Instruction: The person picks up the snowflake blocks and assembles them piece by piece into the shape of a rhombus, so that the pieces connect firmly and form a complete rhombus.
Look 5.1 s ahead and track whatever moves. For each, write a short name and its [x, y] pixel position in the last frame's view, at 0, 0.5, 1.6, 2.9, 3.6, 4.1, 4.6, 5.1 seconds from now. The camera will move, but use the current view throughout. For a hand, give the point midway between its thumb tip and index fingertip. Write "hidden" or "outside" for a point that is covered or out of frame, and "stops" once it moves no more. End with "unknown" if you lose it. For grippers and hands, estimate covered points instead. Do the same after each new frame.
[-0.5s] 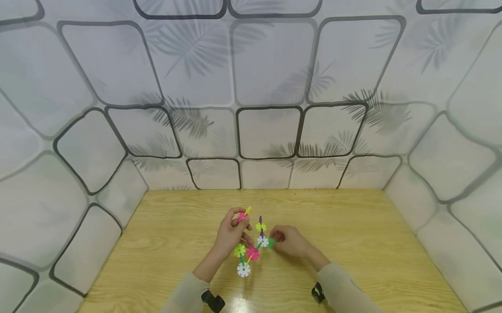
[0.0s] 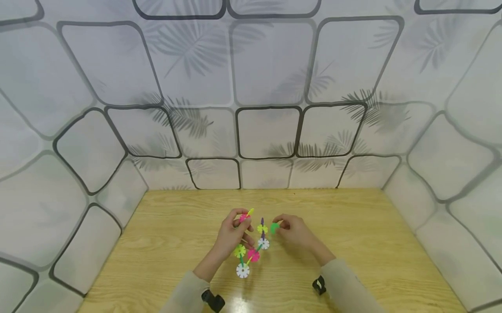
green snowflake block: [275, 228] [276, 215] [264, 210] [259, 208] stops
right hand: [275, 226] [275, 212] [265, 206] [268, 213] [267, 217] [265, 214] stops

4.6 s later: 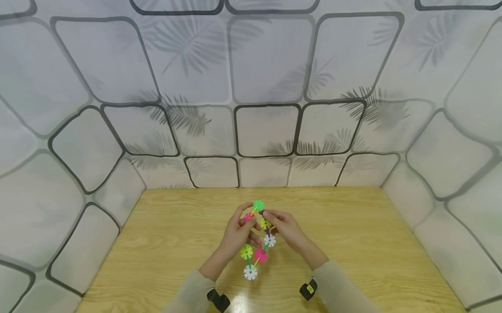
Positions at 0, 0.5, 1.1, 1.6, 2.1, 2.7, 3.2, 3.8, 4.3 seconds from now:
multicolored snowflake block assembly: [257, 247] [257, 248] [258, 248] [259, 248] [261, 248] [264, 245] [266, 239] [265, 232] [269, 232]
right hand: [262, 213] [261, 213] [262, 213] [263, 209] [261, 212] [264, 210] [267, 207] [270, 207] [274, 212]

